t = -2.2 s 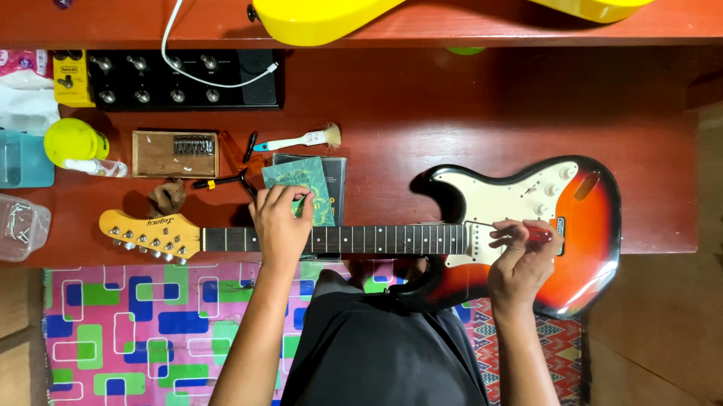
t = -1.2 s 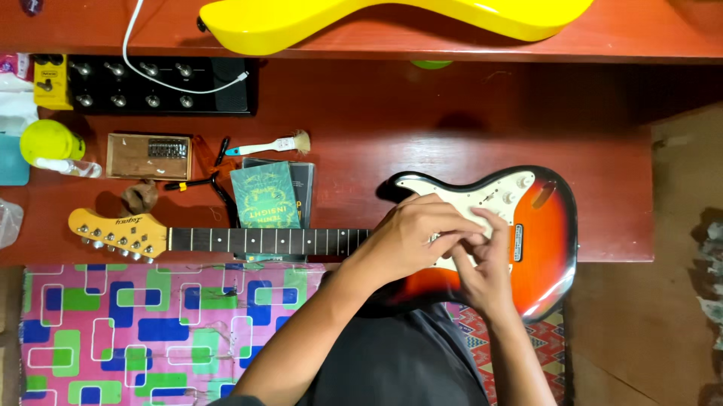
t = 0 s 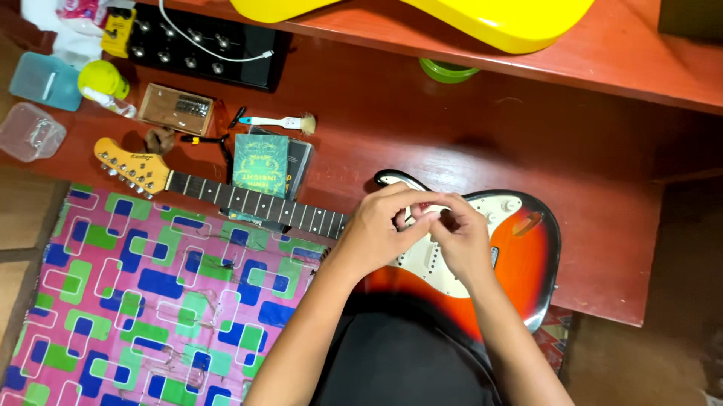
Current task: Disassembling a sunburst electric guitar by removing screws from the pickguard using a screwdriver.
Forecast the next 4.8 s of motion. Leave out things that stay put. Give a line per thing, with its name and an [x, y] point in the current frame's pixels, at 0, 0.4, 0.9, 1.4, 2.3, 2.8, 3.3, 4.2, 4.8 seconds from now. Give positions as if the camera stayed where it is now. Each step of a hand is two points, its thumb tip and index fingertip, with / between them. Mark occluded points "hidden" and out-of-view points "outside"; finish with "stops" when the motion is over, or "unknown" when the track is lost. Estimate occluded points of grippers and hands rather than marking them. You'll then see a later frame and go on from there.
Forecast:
red-handled screwdriver: [423, 212] [422, 209] [422, 207] [427, 207] [423, 209] [428, 214] [444, 211] [391, 191] [424, 247]
left hand: [432, 216]/[437, 202] [434, 217]/[437, 204] [434, 209]/[437, 199] [440, 209]/[422, 201] [435, 214]/[426, 197] [400, 231]/[403, 227] [400, 228]/[400, 228] [288, 178]/[288, 179] [265, 165]/[256, 165]
right hand: [430, 217]/[424, 198] [424, 213]/[422, 198] [429, 220]/[427, 195] [418, 211]/[418, 208] [409, 214]/[410, 209] [431, 222]/[424, 213] [444, 214]/[438, 201] [422, 188]/[409, 182] [451, 257]/[449, 251]

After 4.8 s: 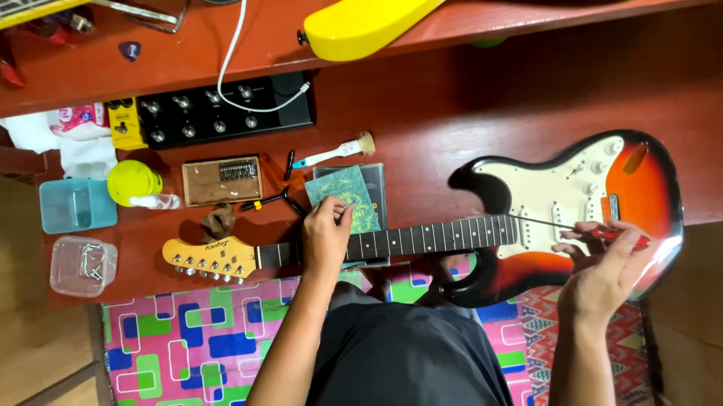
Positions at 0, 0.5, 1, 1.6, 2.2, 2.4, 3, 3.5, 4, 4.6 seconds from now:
red-handled screwdriver: [585, 231] [655, 284] [664, 270] [657, 271] [690, 264] [693, 270] [681, 266] [672, 269] [670, 268] [684, 262]
left hand: [351, 206]/[344, 210] [427, 221]/[423, 224] [587, 262]/[584, 263] [597, 266]/[595, 265] [719, 275]/outside outside [707, 279]/[705, 268] [708, 284]/[695, 272] [707, 286]/[689, 267] outside
right hand: [634, 233]/[617, 226] [690, 280]/[669, 283] [685, 261]/[653, 266] [667, 265]/[656, 267] [656, 261]/[655, 261] [660, 261]/[662, 256] [661, 272]/[665, 245] [642, 282]/[649, 240] [646, 275]/[650, 256] [656, 263]/[660, 233]

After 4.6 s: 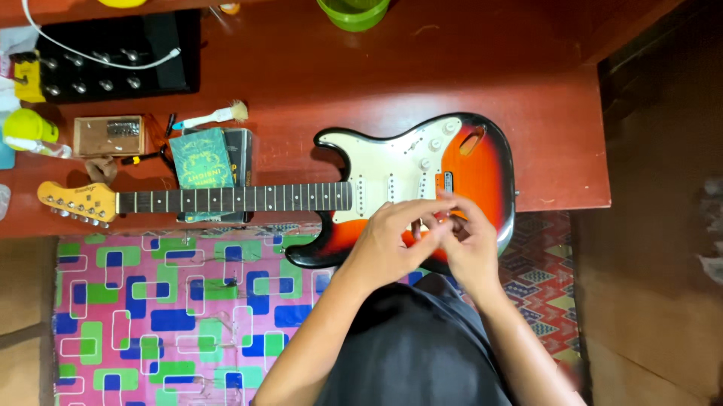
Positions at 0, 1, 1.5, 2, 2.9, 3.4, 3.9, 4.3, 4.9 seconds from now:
red-handled screwdriver: [437, 219] [436, 220] [440, 215] [438, 213] [446, 219] [443, 222] [438, 218] [349, 187] [245, 172]
left hand: [448, 230]/[455, 208] [450, 226]/[441, 207] [449, 222]/[452, 209] [442, 220]/[446, 209] [412, 230]/[414, 231] [412, 230]/[413, 231] [406, 228]/[405, 227] [294, 205]/[294, 205] [197, 167]/[198, 163]
right hand: [438, 226]/[439, 197] [427, 226]/[431, 215] [442, 218]/[433, 203] [439, 222]/[443, 198] [446, 210]/[447, 202] [443, 219]/[442, 211] [440, 216]/[438, 200] [371, 179]/[365, 180] [212, 169]/[213, 160]

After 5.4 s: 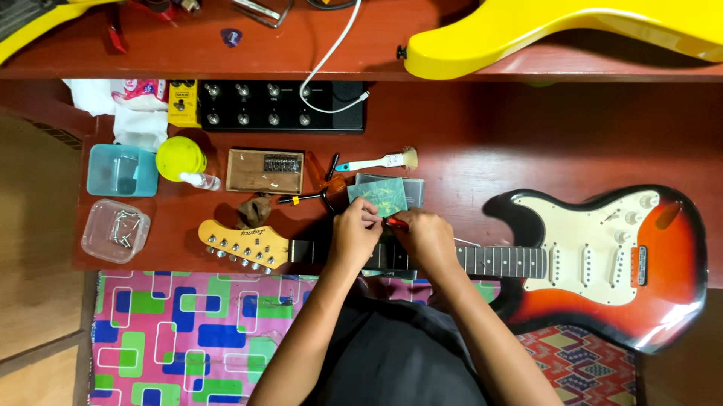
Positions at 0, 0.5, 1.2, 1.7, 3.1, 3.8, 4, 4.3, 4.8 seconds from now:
red-handled screwdriver: [425, 231] [509, 224] [661, 301] [678, 298] [672, 209] [632, 204] [635, 202] [635, 204] [649, 193]
left hand: [380, 224]/[377, 215] [373, 229]/[367, 223] [374, 240]/[362, 218] [391, 225]/[379, 213] [560, 228]/[564, 222] [562, 212]/[564, 210] [561, 212]/[563, 209] [612, 198]/[624, 188] [671, 198]/[682, 187]
right hand: [396, 229]/[395, 226] [496, 231]/[492, 224] [675, 296]/[655, 291] [694, 292]/[670, 289] [671, 201]/[656, 207] [628, 201]/[621, 205] [632, 198]/[624, 204] [626, 203]/[625, 207] [633, 197]/[625, 190]

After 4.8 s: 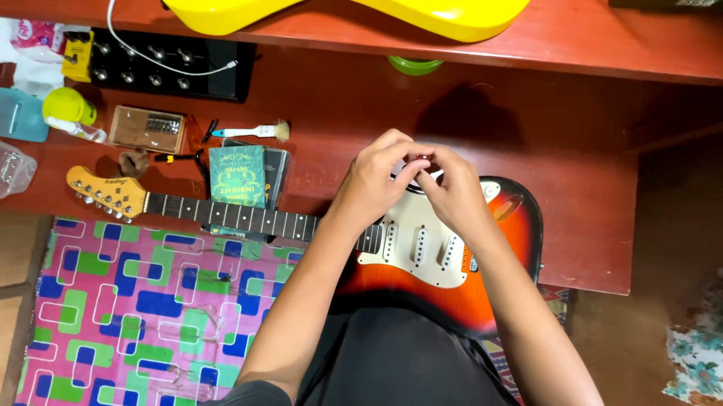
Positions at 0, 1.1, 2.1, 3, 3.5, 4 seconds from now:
red-handled screwdriver: [420, 161] [419, 154] [407, 159] [424, 159] [415, 157] [352, 133]
left hand: [424, 163]/[431, 153] [426, 161]/[418, 143] [423, 160]/[420, 142] [389, 192]/[395, 184] [395, 187]/[395, 183] [265, 185]/[267, 181]
right hand: [419, 167]/[415, 161] [410, 174]/[414, 152] [404, 173]/[409, 159] [414, 160]/[413, 156] [417, 147]/[421, 128] [325, 129]/[323, 125]

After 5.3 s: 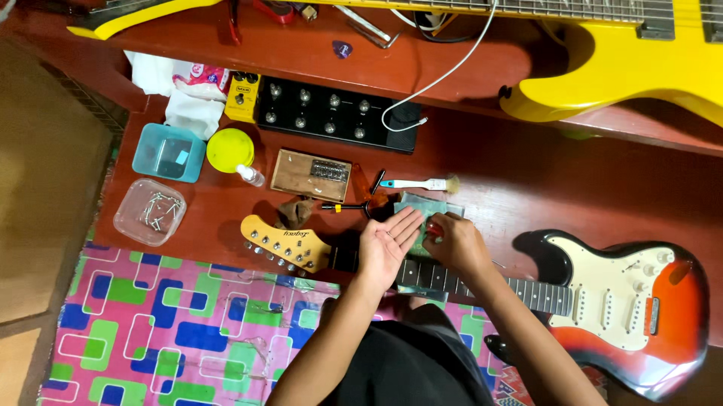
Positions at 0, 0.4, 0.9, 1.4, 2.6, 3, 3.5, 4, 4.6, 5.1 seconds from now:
red-handled screwdriver: [438, 231] [451, 224] [444, 223] [483, 254] hidden [183, 262] hidden hidden [718, 339] [721, 276]
bunch of small pickguard screws: [391, 239] [400, 234] [404, 228] [381, 230] hidden hidden hidden hidden hidden hidden
left hand: [387, 224]/[410, 206] [398, 217]/[421, 205] [398, 205]/[422, 197] [376, 210]/[396, 206] [134, 207]/[132, 216] [155, 202]/[160, 213] [175, 279]/[208, 256] [448, 347]/[468, 346] [629, 293]/[642, 290] [633, 257]/[639, 254]
right hand: [427, 241]/[431, 231] [422, 231]/[423, 223] [419, 224]/[420, 222] [431, 238]/[434, 234] [127, 272]/[123, 244] [167, 254]/[165, 231] [227, 276]/[220, 273] [524, 388]/[501, 385] outside/[701, 331] outside/[708, 275]

